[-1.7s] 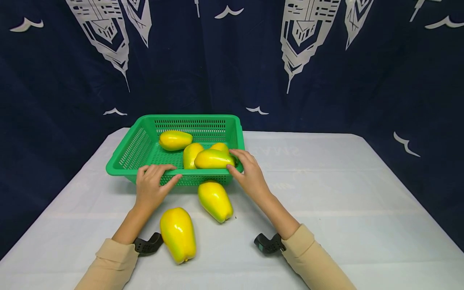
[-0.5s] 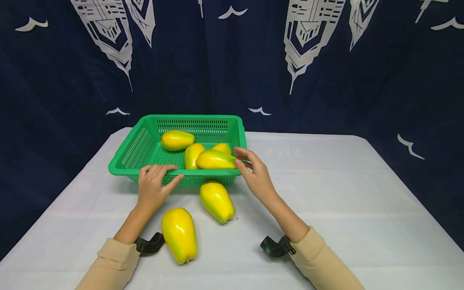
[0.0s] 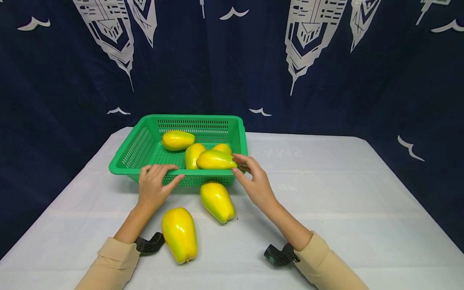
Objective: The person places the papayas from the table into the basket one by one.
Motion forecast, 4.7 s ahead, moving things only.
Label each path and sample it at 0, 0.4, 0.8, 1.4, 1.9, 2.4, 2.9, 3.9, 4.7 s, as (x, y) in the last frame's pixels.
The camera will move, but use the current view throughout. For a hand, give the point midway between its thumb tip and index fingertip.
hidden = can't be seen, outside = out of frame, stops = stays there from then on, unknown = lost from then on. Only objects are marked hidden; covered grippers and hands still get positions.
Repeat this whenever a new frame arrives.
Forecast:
right hand: (237, 161) (237, 170) (234, 182) (228, 190) (227, 193) (224, 197) (225, 197) (224, 202) (224, 202)

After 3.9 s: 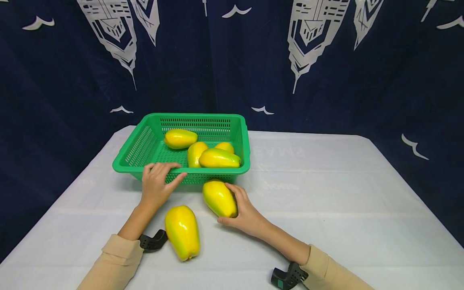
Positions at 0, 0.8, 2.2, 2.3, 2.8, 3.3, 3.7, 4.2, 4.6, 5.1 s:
yellow-green papaya: (220, 199) (219, 199) (214, 202) (214, 202) (213, 203) (212, 202) (211, 200) (209, 201) (208, 200) (214, 189)
right hand: (226, 200) (226, 200) (226, 200) (226, 200) (225, 201) (226, 200) (226, 199) (225, 199) (225, 198) (232, 189)

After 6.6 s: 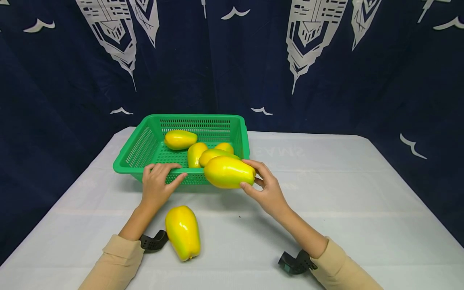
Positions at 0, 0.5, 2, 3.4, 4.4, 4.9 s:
yellow-green papaya: (229, 172) (231, 169) (242, 161) (232, 154) (224, 156) (218, 158)
right hand: (246, 172) (248, 170) (257, 164) (245, 157) (237, 157) (237, 159)

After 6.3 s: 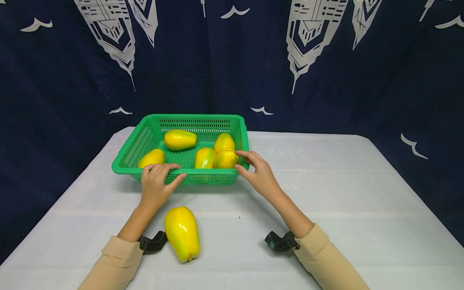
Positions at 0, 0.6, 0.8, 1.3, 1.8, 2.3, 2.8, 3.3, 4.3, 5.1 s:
right hand: (240, 159) (239, 161) (238, 162) (232, 167) (230, 169) (229, 170) (229, 170) (227, 172) (216, 181) (201, 197)

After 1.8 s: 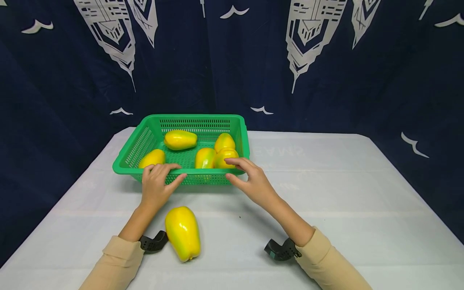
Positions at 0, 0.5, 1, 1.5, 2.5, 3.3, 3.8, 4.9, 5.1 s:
right hand: (230, 169) (230, 169) (229, 170) (227, 171) (216, 181) (202, 197) (193, 209) (185, 230) (185, 232)

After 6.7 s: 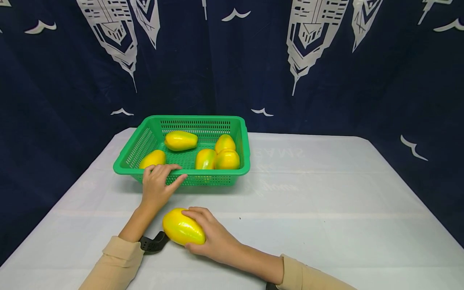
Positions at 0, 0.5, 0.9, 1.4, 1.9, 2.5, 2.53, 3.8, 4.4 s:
yellow-green papaya: (184, 228) (186, 228) (188, 226) (190, 223) (192, 217) (196, 208) (197, 207) (213, 183) (222, 173)
right hand: (189, 228) (189, 228) (192, 224) (194, 219) (197, 214) (202, 206) (202, 205) (220, 179) (228, 170)

